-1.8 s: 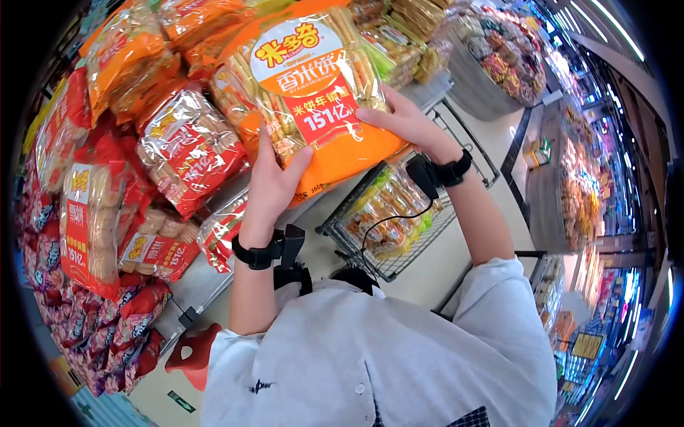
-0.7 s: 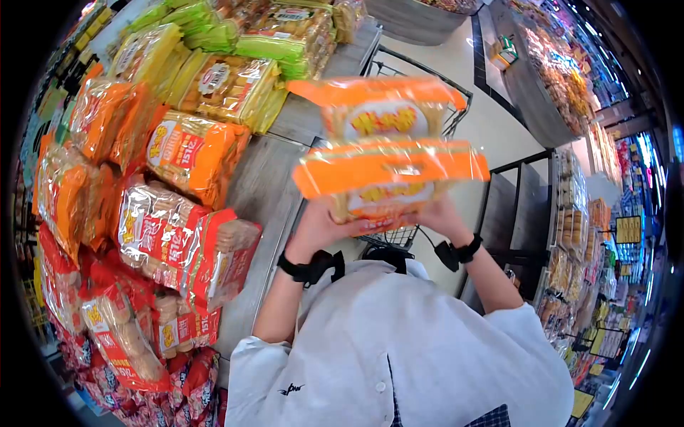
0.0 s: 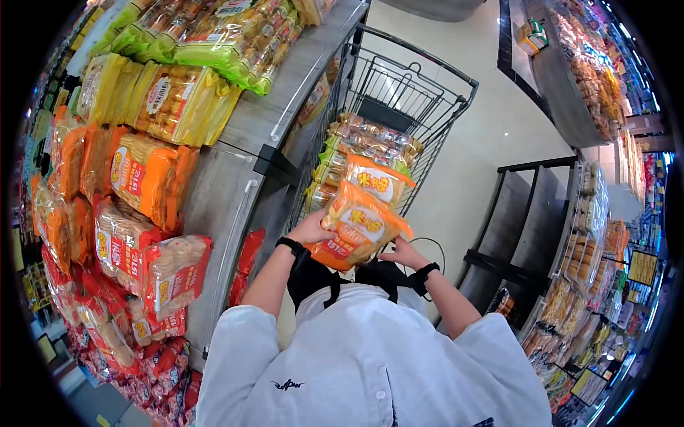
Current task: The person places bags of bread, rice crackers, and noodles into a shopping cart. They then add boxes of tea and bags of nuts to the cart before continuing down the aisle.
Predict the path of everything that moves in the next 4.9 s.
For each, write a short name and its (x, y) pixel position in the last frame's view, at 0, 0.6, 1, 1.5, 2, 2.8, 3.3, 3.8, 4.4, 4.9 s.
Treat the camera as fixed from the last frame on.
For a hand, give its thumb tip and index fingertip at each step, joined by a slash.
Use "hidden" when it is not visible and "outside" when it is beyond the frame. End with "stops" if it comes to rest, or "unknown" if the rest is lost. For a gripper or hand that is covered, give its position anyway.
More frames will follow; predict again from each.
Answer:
orange rice cracker bag: (355, 226) (298, 203) (308, 198) (325, 191) (326, 181) (363, 206) (325, 193) (327, 205) (340, 220) (336, 205)
orange rice cracker bag: (376, 181) (366, 196) (366, 207) (352, 234) (335, 226) (355, 244) (361, 242) stops
left hand: (334, 234)/(337, 207) (293, 224)/(282, 206) (294, 213)/(285, 196) (305, 206)/(301, 185) (309, 205)/(304, 178) (335, 239)/(334, 225) (343, 252)/(353, 236) (307, 230)/(306, 230) (312, 215)/(310, 210) (310, 208)/(307, 196)
right hand: (379, 251)/(381, 228) (378, 173)/(384, 148) (385, 205)/(388, 183) (374, 249)/(377, 235) (353, 188)/(363, 145) (389, 218)/(395, 190) (353, 205)/(369, 178) (357, 219)/(366, 190) (362, 231)/(359, 204) (361, 210)/(354, 182)

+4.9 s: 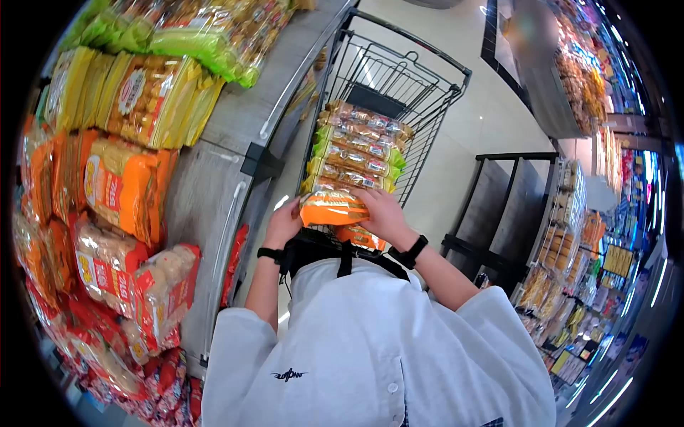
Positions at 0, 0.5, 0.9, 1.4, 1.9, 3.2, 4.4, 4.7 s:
orange rice cracker bag: (333, 208) (367, 128) (312, 112) (310, 93) (351, 83) (350, 80) (354, 95) (354, 95)
orange rice cracker bag: (360, 238) (360, 238) (343, 225) (418, 133) (416, 105) (409, 111) (411, 106) (403, 128)
left hand: (304, 209)/(299, 196) (360, 143)/(353, 127) (329, 125)/(321, 114) (327, 98)/(321, 86) (357, 84)/(348, 68) (410, 103)/(388, 91) (411, 125)/(415, 116) (336, 245)/(332, 235)
right hand: (362, 215)/(356, 188) (428, 155)/(439, 137) (361, 233)/(362, 211) (436, 146)/(445, 124) (436, 103)/(447, 88) (403, 184)/(405, 170) (388, 189)/(390, 177) (386, 192)/(388, 179)

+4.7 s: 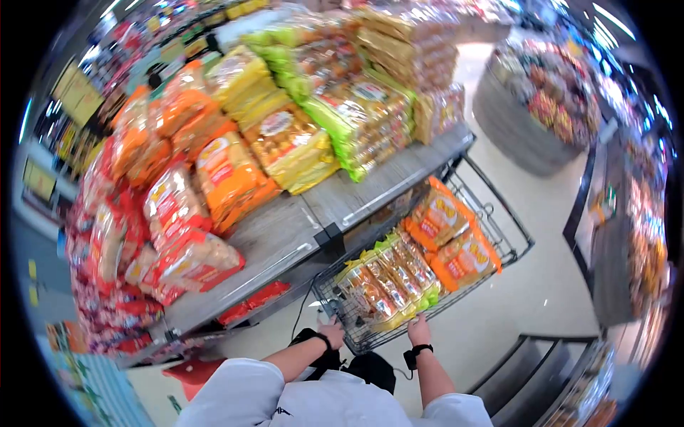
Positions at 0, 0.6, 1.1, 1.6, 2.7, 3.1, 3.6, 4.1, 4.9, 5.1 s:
red rice cracker bag: (198, 262) (198, 262) (198, 262) (198, 262) (198, 264) (169, 278) (139, 317) (110, 324) (165, 295) (266, 294)
red rice cracker bag: (110, 240) (110, 240) (110, 240) (110, 240) (110, 240) (110, 240) (110, 240) (107, 244) (265, 348) (373, 354)
metal shopping cart: (415, 262) (403, 284) (388, 299) (375, 305) (378, 310) stops
left hand: (346, 336)/(348, 328) (336, 355)/(339, 347) (279, 338)/(283, 331) (165, 307)/(165, 303) (160, 284)/(163, 271) (154, 310)/(138, 270) (113, 338)/(106, 315) (104, 348)/(108, 345) (135, 316)/(145, 310) (235, 313)/(238, 297)
right hand: (412, 318)/(421, 309) (406, 379)/(409, 368) (344, 389)/(354, 377) (343, 364)/(343, 354) (188, 269)/(170, 244) (146, 287)/(131, 264) (104, 262)/(117, 257) (103, 265)/(112, 261) (277, 383)/(293, 363) (368, 377)/(378, 367)

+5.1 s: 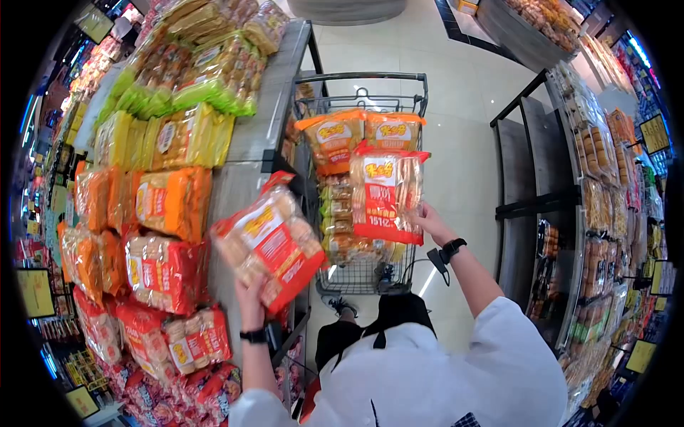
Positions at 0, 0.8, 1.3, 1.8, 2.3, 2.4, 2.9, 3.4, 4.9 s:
red rice cracker bag: (269, 246) (299, 186) (295, 187) (349, 141) (342, 150) (341, 147) (334, 149) (340, 153) (362, 170)
red rice cracker bag: (387, 194) (390, 135) (386, 148) (338, 159) (338, 159) (338, 159) (386, 167) (398, 171) (417, 176)
left hand: (257, 275)/(249, 264) (303, 190)/(288, 180) (289, 199)/(275, 191) (323, 155)/(306, 144) (329, 179)/(306, 173) (331, 180)/(309, 173) (376, 179)/(368, 172) (361, 170)/(364, 177) (357, 267)/(350, 260)
right hand: (407, 217)/(405, 205) (377, 144)/(371, 132) (369, 163)/(367, 159) (351, 129)/(333, 107) (334, 137)/(322, 120) (333, 132)/(325, 115) (323, 127)/(319, 114) (331, 128)/(330, 117) (375, 176)/(369, 161)

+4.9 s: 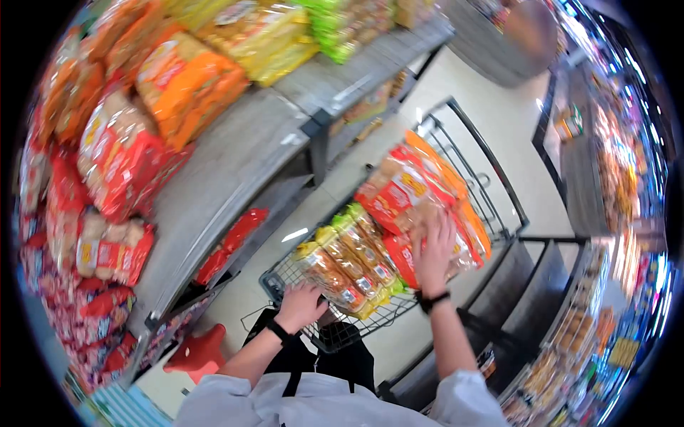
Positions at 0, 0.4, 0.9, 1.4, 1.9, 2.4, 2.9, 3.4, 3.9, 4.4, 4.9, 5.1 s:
red rice cracker bag: (433, 246) (357, 356) stops
pink noodle bag: hidden hidden (115, 376) (115, 376) (115, 376) (112, 375) (124, 407) outside (325, 356) (327, 366) stops
metal shopping cart: (390, 235) (369, 254) (351, 300) (337, 323) (305, 334) (310, 326) stops
left hand: (325, 301)/(321, 287) (300, 318)/(302, 308) (299, 325)/(295, 311) (259, 391)/(255, 377) (162, 412)/(157, 403) (105, 390)/(99, 385) unknown
right hand: (417, 235)/(426, 217) (342, 365)/(342, 353) (352, 357)/(351, 346) (351, 386)/(347, 369) (278, 403)/(281, 391) (145, 404)/(131, 389) (136, 423)/(122, 405) outside/(251, 423) (332, 382)/(337, 377) (321, 400)/(327, 402) (170, 399)/(164, 386) (143, 386)/(132, 372)

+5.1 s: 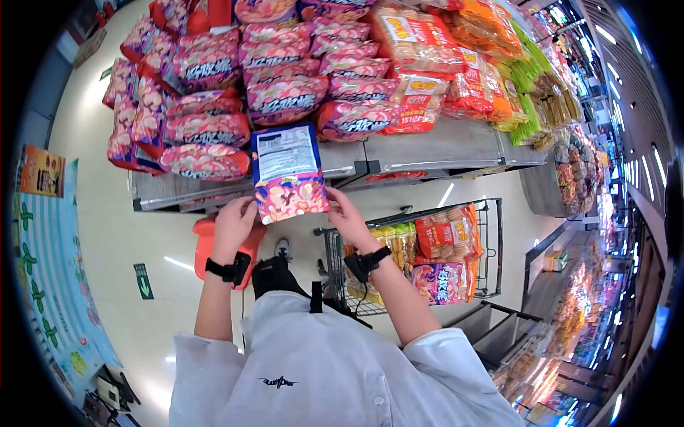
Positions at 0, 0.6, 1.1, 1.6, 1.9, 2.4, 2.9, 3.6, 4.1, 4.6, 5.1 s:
pink noodle bag: (289, 173) (306, 196) (418, 263) (439, 238) (444, 237) (332, 231) stops
metal shopping cart: (415, 259) (415, 259) (415, 259) (415, 259) (409, 250) (408, 256) (389, 275) (348, 300) (326, 319) (291, 338) (260, 337)
left hand: (256, 202)/(254, 198) (285, 221)/(279, 228) (442, 244)/(436, 252) (438, 268)/(434, 256) (382, 303)/(377, 295) (344, 319)/(342, 312) (332, 344)/(330, 337) (299, 384)/(293, 377) (277, 401)/(276, 398) (229, 402)/(228, 400) (192, 396)/(181, 386)
right hand: (330, 210)/(328, 187) (353, 244)/(351, 224) (436, 281)/(442, 269) (454, 243)/(455, 244) (467, 245)/(469, 239) (373, 321)/(375, 308) (383, 343)/(383, 335) (450, 322)/(461, 309) (395, 361)/(398, 354) (390, 375)/(402, 365) (367, 378)/(371, 376)

